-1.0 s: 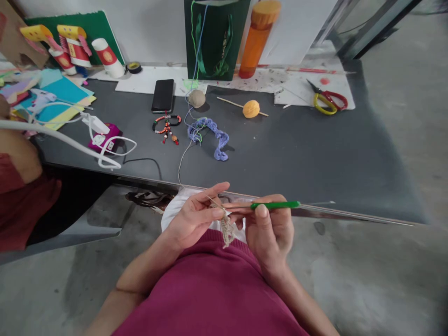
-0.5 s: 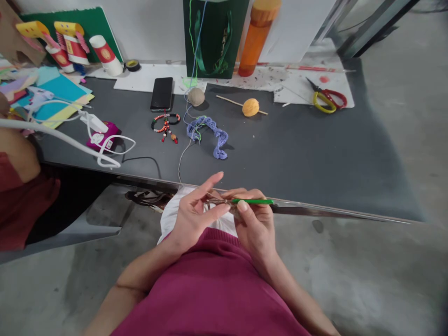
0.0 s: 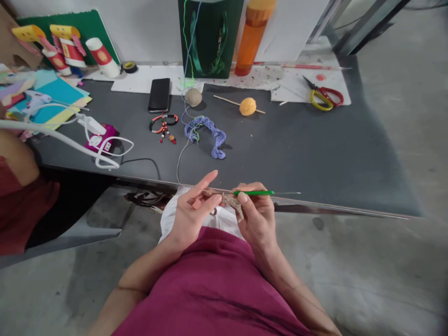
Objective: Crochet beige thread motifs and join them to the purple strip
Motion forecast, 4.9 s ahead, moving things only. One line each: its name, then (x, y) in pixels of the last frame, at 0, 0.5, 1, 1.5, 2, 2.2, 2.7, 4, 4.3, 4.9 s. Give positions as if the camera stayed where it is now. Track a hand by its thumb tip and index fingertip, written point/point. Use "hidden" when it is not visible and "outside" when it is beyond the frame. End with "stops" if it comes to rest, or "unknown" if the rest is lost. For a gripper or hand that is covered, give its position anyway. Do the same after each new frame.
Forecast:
green crochet hook: (252, 193) (245, 196) (235, 189) (233, 191) (234, 196) (237, 198) (244, 193) (239, 193) (248, 197) (246, 209)
beige crochet motif: (233, 203) (228, 206) (216, 204) (219, 201) (218, 201) (216, 203) (223, 200) stops
left hand: (222, 196)/(216, 173) (221, 194)/(215, 166) (211, 188)/(202, 164) (209, 188)/(198, 163) (210, 188)/(203, 166) (213, 188)/(206, 165) (222, 196)/(210, 162) (215, 191)/(199, 159) (220, 196)/(210, 161) (226, 201)/(211, 165)
right hand: (237, 192)/(238, 193) (234, 199)/(229, 195) (218, 209)/(220, 199) (234, 192)/(224, 200) (226, 195)/(227, 202) (222, 202)/(224, 195) (229, 193)/(228, 193) (228, 200)/(227, 189) (233, 196)/(232, 195) (229, 202)/(228, 199)

